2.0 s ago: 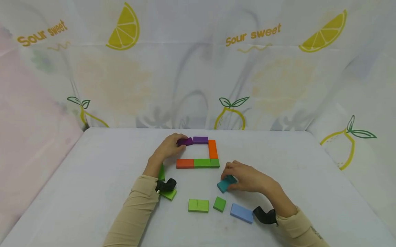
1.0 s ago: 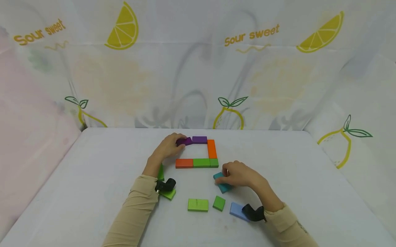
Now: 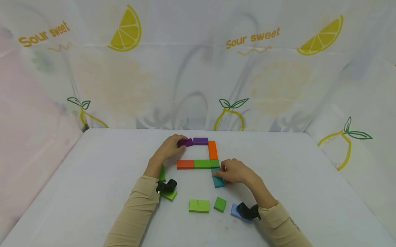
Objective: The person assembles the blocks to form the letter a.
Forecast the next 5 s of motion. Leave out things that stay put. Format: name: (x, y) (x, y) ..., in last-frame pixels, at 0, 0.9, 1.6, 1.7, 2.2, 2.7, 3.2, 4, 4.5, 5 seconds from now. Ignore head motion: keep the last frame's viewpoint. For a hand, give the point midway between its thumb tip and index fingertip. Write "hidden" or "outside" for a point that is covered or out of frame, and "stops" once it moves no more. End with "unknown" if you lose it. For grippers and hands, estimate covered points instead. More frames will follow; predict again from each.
left hand: (183, 144) (183, 144) (183, 142) (182, 142) (166, 156) (159, 171) (158, 175) (159, 176) (162, 177) (163, 176)

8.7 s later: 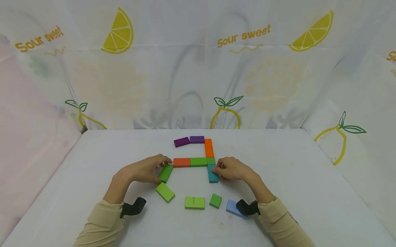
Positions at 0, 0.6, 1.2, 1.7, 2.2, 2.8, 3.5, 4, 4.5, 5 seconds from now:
lime green rectangular block: (165, 192) (165, 192) (165, 192) (167, 192) (169, 192) (171, 191) (171, 192) stops
lime green block with a scratch: (195, 202) (195, 202) (195, 202) (195, 202) (195, 202) (194, 202) (195, 202) (196, 201) (196, 199) (196, 194)
left hand: (163, 174) (160, 171) (166, 187) (165, 196) (166, 195) (169, 196) (170, 197) (170, 197) (169, 196) (173, 196)
right hand: (212, 173) (212, 173) (214, 174) (212, 175) (200, 190) (195, 204) (195, 206) (196, 204) (196, 201) (196, 196)

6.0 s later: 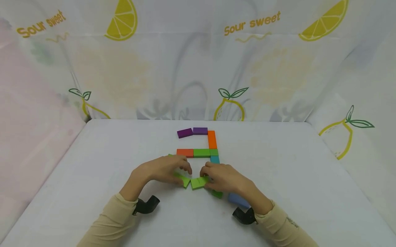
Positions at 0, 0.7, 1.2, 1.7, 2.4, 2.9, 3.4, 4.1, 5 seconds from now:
left hand: (182, 181) (166, 165) (167, 166) (169, 166) (177, 171) (178, 183) (183, 181) (197, 184) (198, 183)
right hand: (200, 184) (201, 184) (201, 183) (201, 182) (201, 182) (200, 182) (202, 178) (214, 193) (215, 192)

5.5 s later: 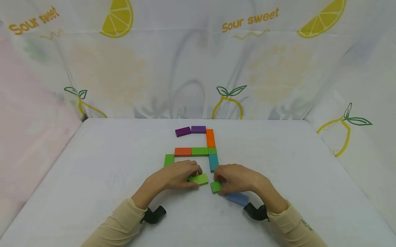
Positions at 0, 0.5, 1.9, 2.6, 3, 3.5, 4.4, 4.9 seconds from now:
small green square block: (216, 187) (215, 179) stops
right hand: (214, 190) (214, 184) (213, 182) stops

